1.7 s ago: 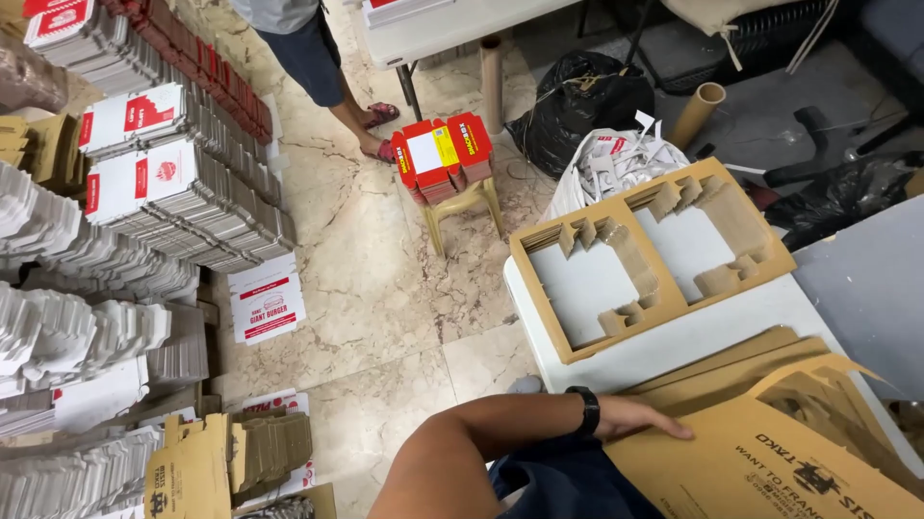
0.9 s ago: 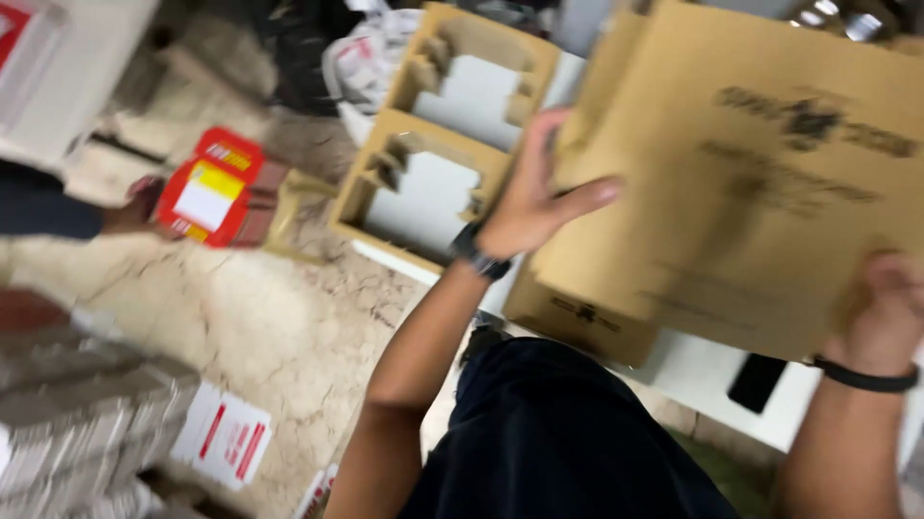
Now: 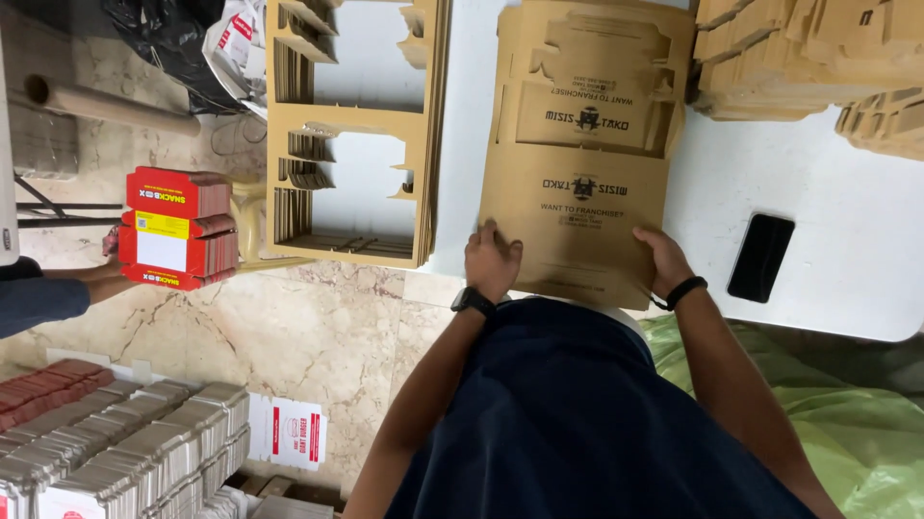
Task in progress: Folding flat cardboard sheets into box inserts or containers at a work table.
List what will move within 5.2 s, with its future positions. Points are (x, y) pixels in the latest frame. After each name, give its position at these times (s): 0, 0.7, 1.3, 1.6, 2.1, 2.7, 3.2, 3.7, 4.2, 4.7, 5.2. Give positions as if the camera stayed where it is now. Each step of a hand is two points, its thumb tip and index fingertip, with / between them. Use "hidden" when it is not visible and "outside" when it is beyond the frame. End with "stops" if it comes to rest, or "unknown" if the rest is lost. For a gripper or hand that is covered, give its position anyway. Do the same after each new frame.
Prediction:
left hand: (515, 242)/(492, 221) (521, 222)/(507, 217) (529, 220)/(499, 207) (523, 223)/(505, 211) (522, 214)/(506, 203) (509, 219)/(490, 217) (518, 216)/(495, 214) (506, 235)/(480, 226) (492, 233)/(479, 229) (507, 239)/(498, 229) (513, 250)/(501, 236)
right hand: (623, 220)/(633, 220) (621, 209)/(652, 209) (623, 218)/(638, 217) (619, 223)/(634, 219) (639, 203)/(649, 199) (609, 214)/(626, 206) (617, 212)/(625, 208) (600, 218)/(625, 215) (606, 218)/(639, 222) (609, 213)/(637, 224) (616, 236)/(626, 235)

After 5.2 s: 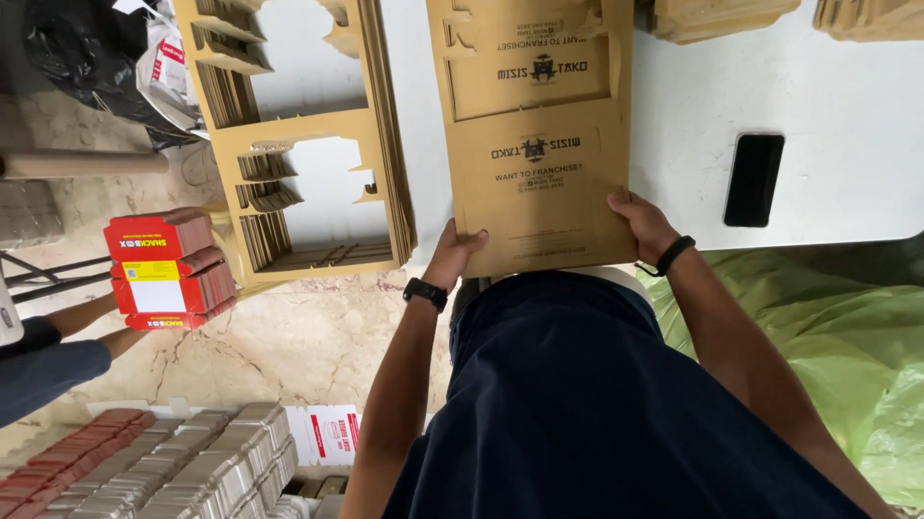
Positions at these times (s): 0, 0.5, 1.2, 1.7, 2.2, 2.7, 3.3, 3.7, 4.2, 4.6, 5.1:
left hand: (494, 229)/(480, 215) (484, 282)/(458, 228) (736, 281)/(732, 239) (482, 256)/(484, 235) (472, 242)/(460, 243) (470, 239)/(463, 236) (462, 229)/(454, 222) (458, 218)/(450, 213) (489, 212)/(482, 208) (486, 183)/(480, 173) (499, 238)/(486, 227)
right hand: (597, 193)/(609, 187) (593, 271)/(606, 202) (596, 258)/(604, 204) (609, 239)/(626, 204) (610, 236)/(626, 202) (615, 236)/(632, 204) (627, 223)/(626, 205) (637, 207)/(636, 194) (618, 197)/(616, 181) (634, 175)/(630, 158) (609, 219)/(616, 197)

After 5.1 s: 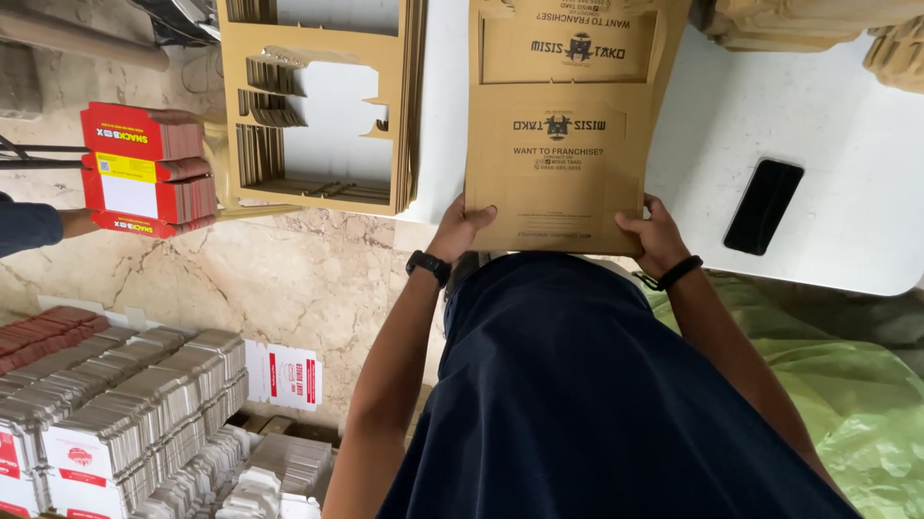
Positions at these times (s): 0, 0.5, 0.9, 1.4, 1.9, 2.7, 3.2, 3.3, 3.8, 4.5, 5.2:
bundle of brown printed die-cut cardboard sheets: (560, 95) (573, 83) (567, 90) (564, 98) (560, 90) (552, 86) (561, 106) (558, 108) (559, 115) (555, 109) (547, 114)
left hand: (504, 205)/(492, 192) (511, 199)/(501, 187) (483, 201)/(472, 202) (490, 207)/(473, 207) (487, 208)/(478, 205) (505, 217)/(492, 225) (480, 235)/(494, 223) (480, 236)/(499, 230) (490, 235)/(511, 240) (508, 236)/(497, 239) (579, 244)/(572, 219)
right hand: (616, 212)/(628, 193) (620, 211)/(629, 188) (613, 211)/(634, 191) (519, 211)/(527, 212) (502, 209)/(517, 216) (499, 200)/(510, 214) (531, 221)/(548, 228) (539, 230)/(554, 235) (538, 232)/(549, 235) (650, 210)/(653, 219) (605, 245)/(590, 269)

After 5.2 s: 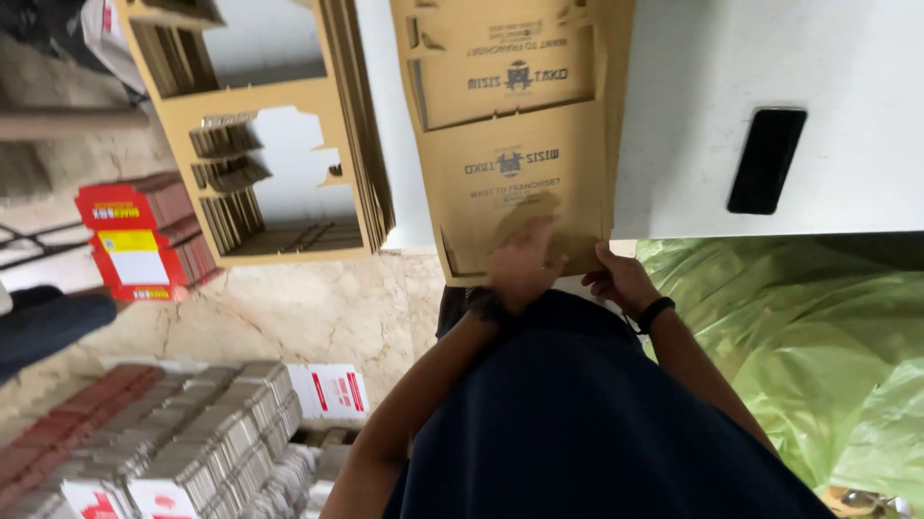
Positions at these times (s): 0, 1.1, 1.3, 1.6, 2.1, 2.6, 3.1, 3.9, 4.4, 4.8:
left hand: (564, 257)/(553, 231) (555, 240)/(555, 179) (452, 211)/(430, 187) (444, 197)/(427, 185) (432, 182)/(415, 186) (441, 167)/(435, 180) (439, 151)/(430, 175) (444, 168)/(427, 169) (446, 200)/(434, 197) (448, 198)/(434, 196)
right hand: (598, 243)/(588, 268) (590, 263)/(588, 284) (593, 265)/(607, 257) (590, 257)/(612, 246) (546, 212)/(564, 192) (456, 185)/(473, 203) (459, 178)/(470, 194) (456, 168)/(474, 191) (428, 209)/(452, 226) (443, 205)/(456, 216)

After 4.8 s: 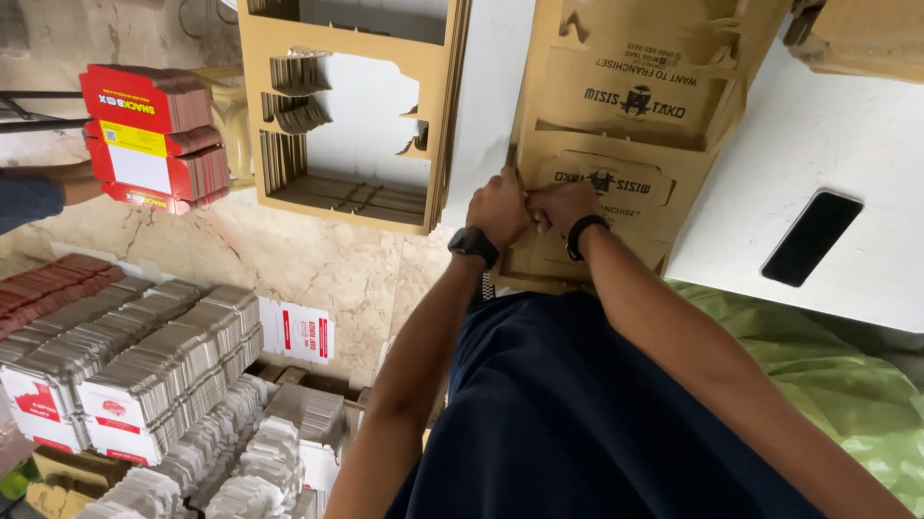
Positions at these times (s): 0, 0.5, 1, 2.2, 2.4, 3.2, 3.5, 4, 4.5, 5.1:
left hand: (527, 198)/(512, 191) (519, 230)/(500, 222) (519, 242)/(505, 242) (535, 212)/(538, 217) (535, 215)/(537, 217) (531, 203)/(509, 199) (557, 191)/(528, 174) (531, 197)/(500, 190) (532, 196)/(508, 170) (586, 183)/(584, 189)
right hand: (526, 206)/(537, 222) (533, 206)/(537, 221) (526, 208)/(542, 207) (518, 213)/(536, 223) (520, 214)/(538, 224) (541, 210)/(549, 220) (544, 246)/(551, 257) (546, 215)/(553, 230) (530, 184)/(540, 208) (515, 208)/(527, 209)

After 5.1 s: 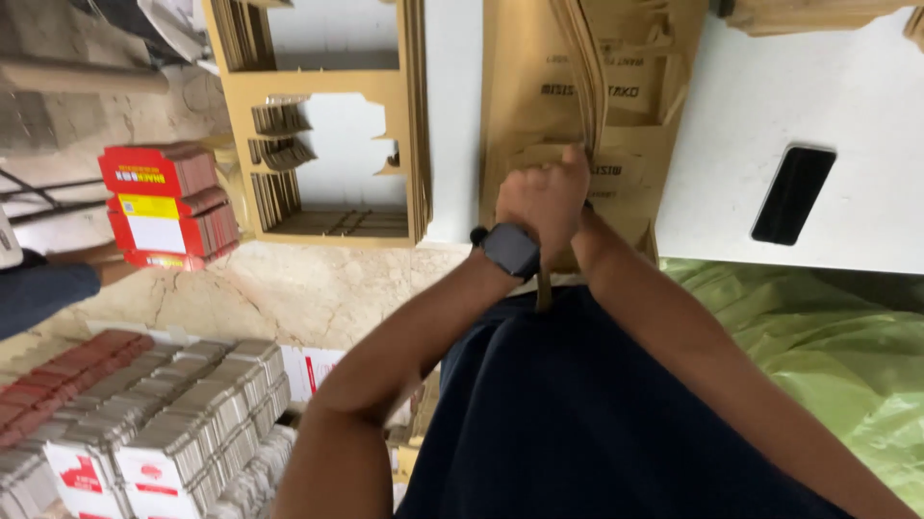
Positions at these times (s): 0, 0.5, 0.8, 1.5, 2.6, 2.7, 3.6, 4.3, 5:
left hand: (559, 174)/(559, 179) (503, 203)/(486, 183) (495, 200)/(488, 180) (653, 178)/(572, 121) (638, 171)/(554, 119) (622, 178)/(550, 121) (633, 202)/(573, 135) (635, 181)/(566, 139) (614, 190)/(561, 133)
right hand: (506, 216)/(517, 215) (642, 180)/(656, 180) (644, 176)/(664, 172) (655, 173)/(659, 167) (637, 160)/(666, 179) (635, 170)/(664, 183) (645, 208)/(658, 202) (630, 207)/(648, 215) (627, 212)/(646, 213)

